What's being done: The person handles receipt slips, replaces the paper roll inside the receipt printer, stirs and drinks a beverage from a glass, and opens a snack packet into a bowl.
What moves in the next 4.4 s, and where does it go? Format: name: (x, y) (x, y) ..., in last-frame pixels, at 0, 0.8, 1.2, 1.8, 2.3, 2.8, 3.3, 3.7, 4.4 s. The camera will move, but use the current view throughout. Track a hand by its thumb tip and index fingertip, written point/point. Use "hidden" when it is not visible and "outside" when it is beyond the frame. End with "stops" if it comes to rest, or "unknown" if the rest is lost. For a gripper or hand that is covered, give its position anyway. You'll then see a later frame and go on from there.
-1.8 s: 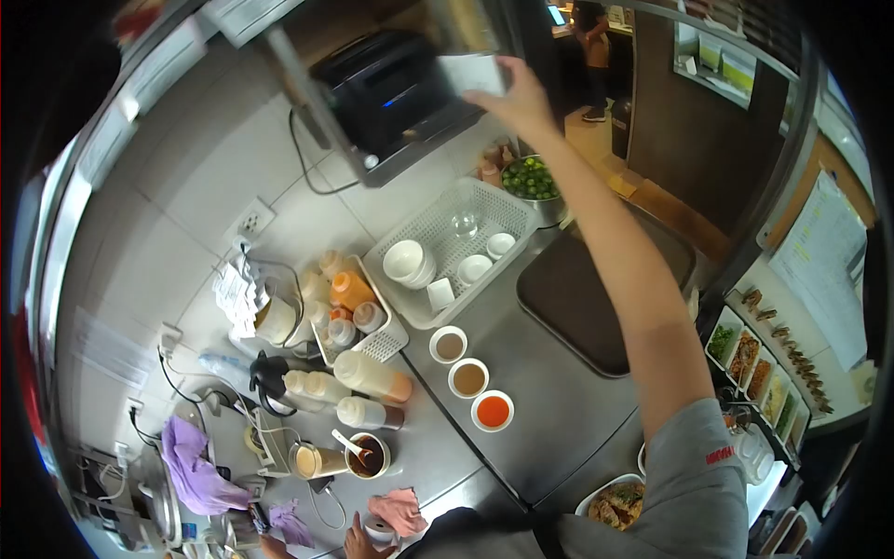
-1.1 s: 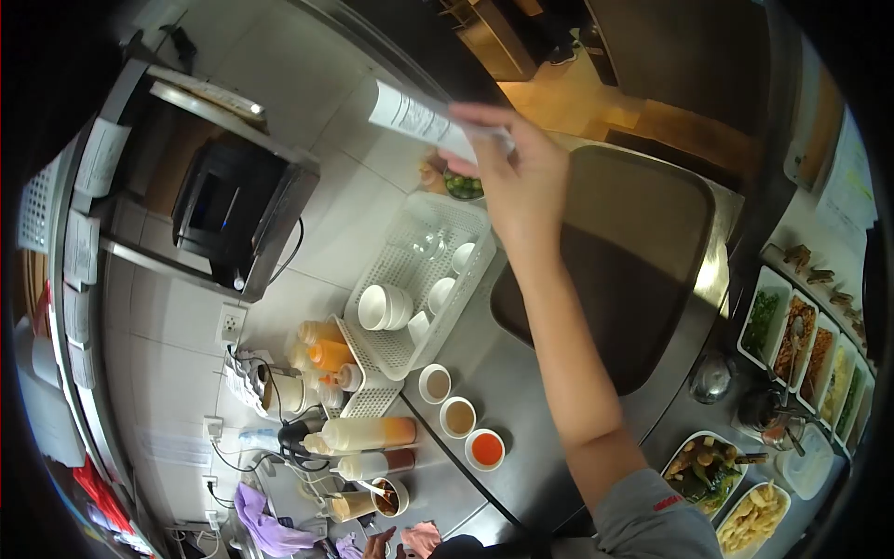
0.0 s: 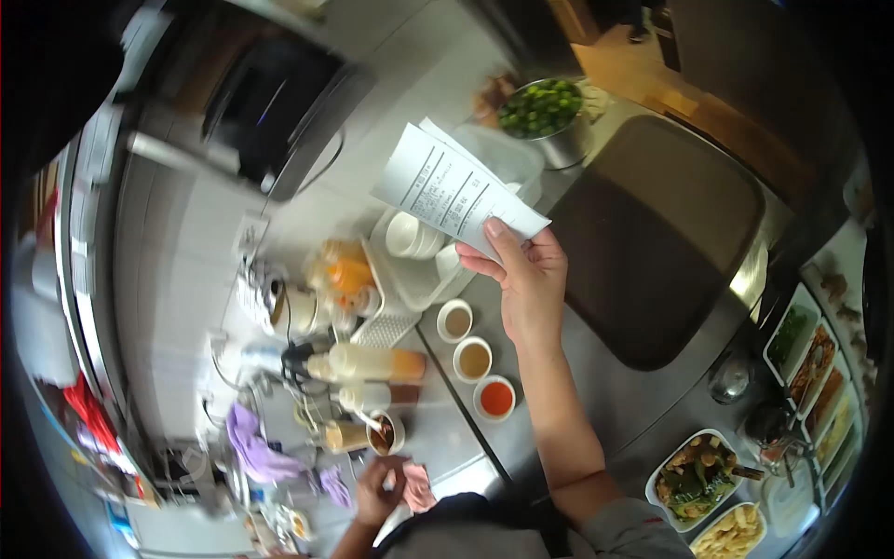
bunch of printed receipt slips: (454, 189) (262, 434) (286, 492) (282, 493) (296, 495) (302, 492) (298, 506) (299, 504) (305, 516)
left hand: (401, 473)/(404, 462) (262, 472)/(212, 456) (286, 502)/(257, 497) (283, 515)/(260, 500) (279, 498)/(257, 484) (304, 506)/(282, 477) (291, 507)/(259, 490) (303, 521)/(284, 521) (303, 556)/(293, 548)
right hand: (499, 221)/(489, 213) (288, 473)/(291, 443) (299, 499)/(297, 473) (313, 503)/(304, 488) (319, 498)/(316, 482) (314, 505)/(310, 485) (320, 511)/(311, 497) (325, 510)/(314, 494) (318, 529)/(314, 526)

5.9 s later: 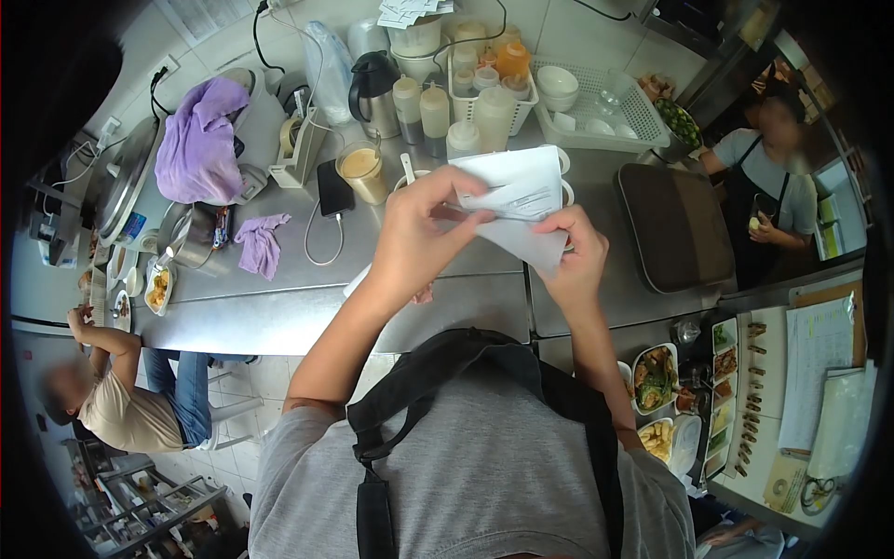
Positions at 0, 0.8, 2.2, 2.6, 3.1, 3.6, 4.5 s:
bunch of printed receipt slips: (514, 200) (514, 200) (511, 202) (524, 215) (524, 201) (522, 215) (499, 222)
left hand: (479, 217)/(488, 185) (477, 235)/(514, 204) (487, 204)/(466, 140) (500, 219)/(496, 146) (509, 229)/(524, 196) (491, 244)/(523, 222) (463, 213)/(460, 173)
right hand: (522, 241)/(543, 229) (520, 246)/(535, 230) (536, 226)/(542, 206) (522, 233)/(518, 215) (534, 242)/(523, 207) (527, 255)/(523, 224) (537, 228)/(519, 221)

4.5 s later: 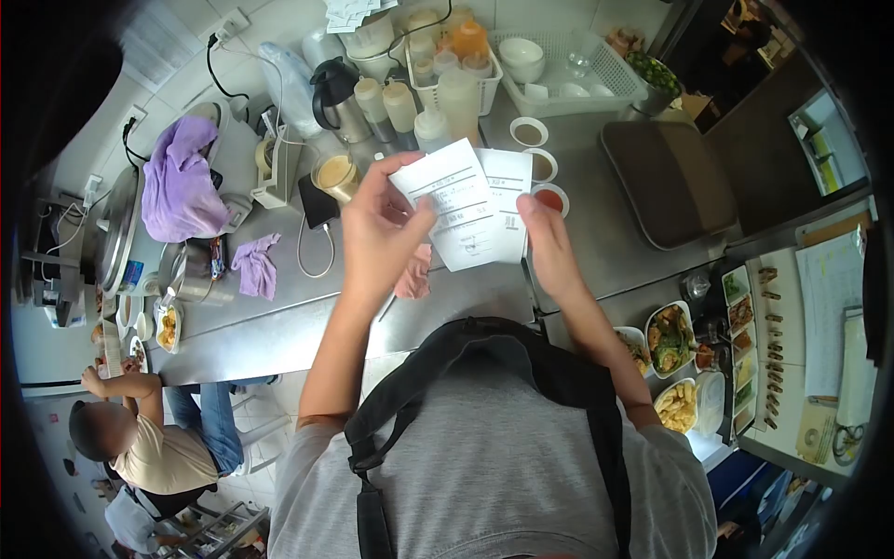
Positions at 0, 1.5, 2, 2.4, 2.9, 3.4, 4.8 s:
bunch of printed receipt slips: (468, 205) (469, 251) (526, 173) hidden outside outside outside
full white paper roll: (355, 289) (355, 289) (355, 289) (357, 277) (342, 309) (365, 292) (374, 287)
left hand: (429, 203)/(418, 163) (477, 243)/(461, 184) (448, 204)/(413, 151) (363, 262)/(349, 241) (375, 292)/(365, 271) (403, 288)/(398, 270) (383, 273)/(361, 254)
right hand: (509, 205)/(490, 200) (497, 272)/(482, 250) (555, 201)/(551, 187) unknown

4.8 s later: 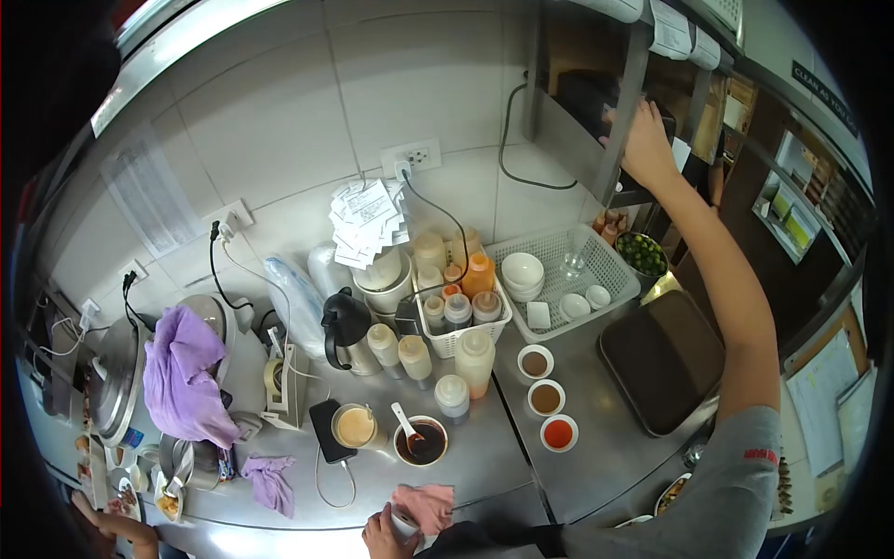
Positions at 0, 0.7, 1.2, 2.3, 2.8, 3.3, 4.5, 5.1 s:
full white paper roll: (402, 527) (417, 516) (416, 516) (568, 487) (458, 466) (489, 432) (664, 76) (613, 71)
left hand: (413, 521)/(391, 505) (433, 518)/(416, 492) (412, 507)/(398, 480) (557, 482)/(562, 430) (442, 467)/(462, 419) (472, 425)/(489, 386) (510, 473)/(537, 420) (468, 488)/(491, 431)
right hand: (613, 136)/(612, 117) (612, 103)/(612, 94) (630, 101)/(624, 84) (690, 282)/(685, 263) (603, 89)/(603, 87) (607, 94)/(610, 91) (644, 88)/(673, 96) (615, 85)/(650, 86)

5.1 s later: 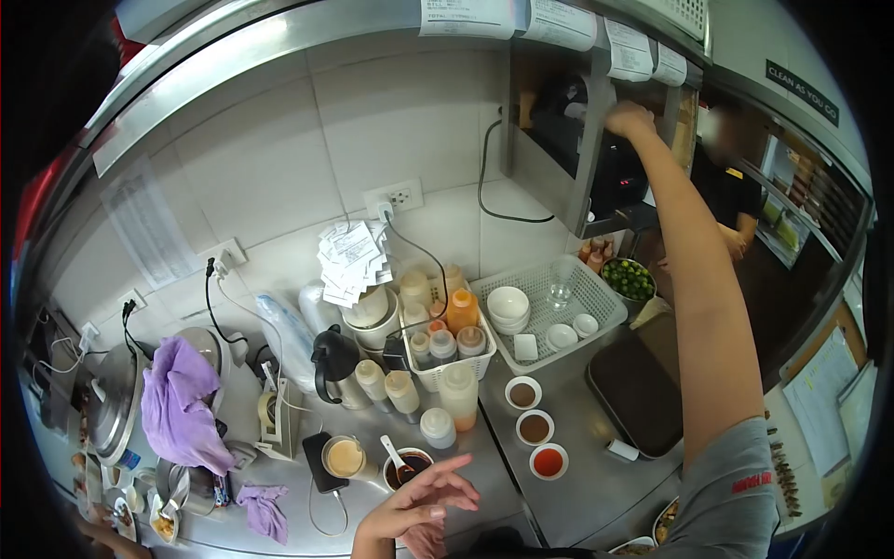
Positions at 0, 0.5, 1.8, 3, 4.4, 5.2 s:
nearly empty paper roll core: (623, 450) (623, 450) (623, 450) (623, 450) (623, 449) (608, 430)
blank strip of receipt paper: hidden hidden (676, 159) (667, 145) (467, 497) (528, 461)
black receipt printer with hinged lid: (594, 151) (594, 151) (604, 168) (613, 167) stops
left hand: (444, 513)/(467, 460) (460, 511)/(476, 459) (569, 82)/(549, 86) (597, 102)/(588, 111) (464, 494)/(442, 449) (509, 469)/(513, 421)
right hand: (586, 114)/(622, 111) (583, 118)/(621, 108) (706, 176)/(707, 170) (693, 169)/(691, 155) (625, 475)/(634, 454) (603, 443)/(603, 438)

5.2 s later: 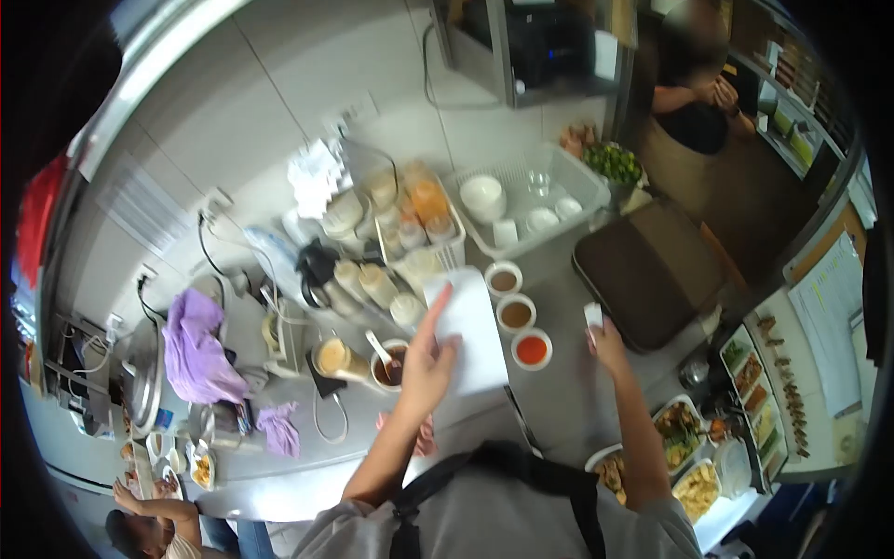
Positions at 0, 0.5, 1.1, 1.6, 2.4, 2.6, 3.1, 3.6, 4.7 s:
nearly empty paper roll core: (594, 317) (482, 441) (322, 557) outside outside outside outside hidden hidden
blank strip of receipt paper: (468, 333) (423, 393) outside outside hidden hidden outside hidden hidden
left hand: (452, 342)/(446, 289) (421, 408)/(404, 364) outside outside unknown
right hand: (587, 330)/(589, 326) (476, 390)/(466, 369) outside outside outside unknown

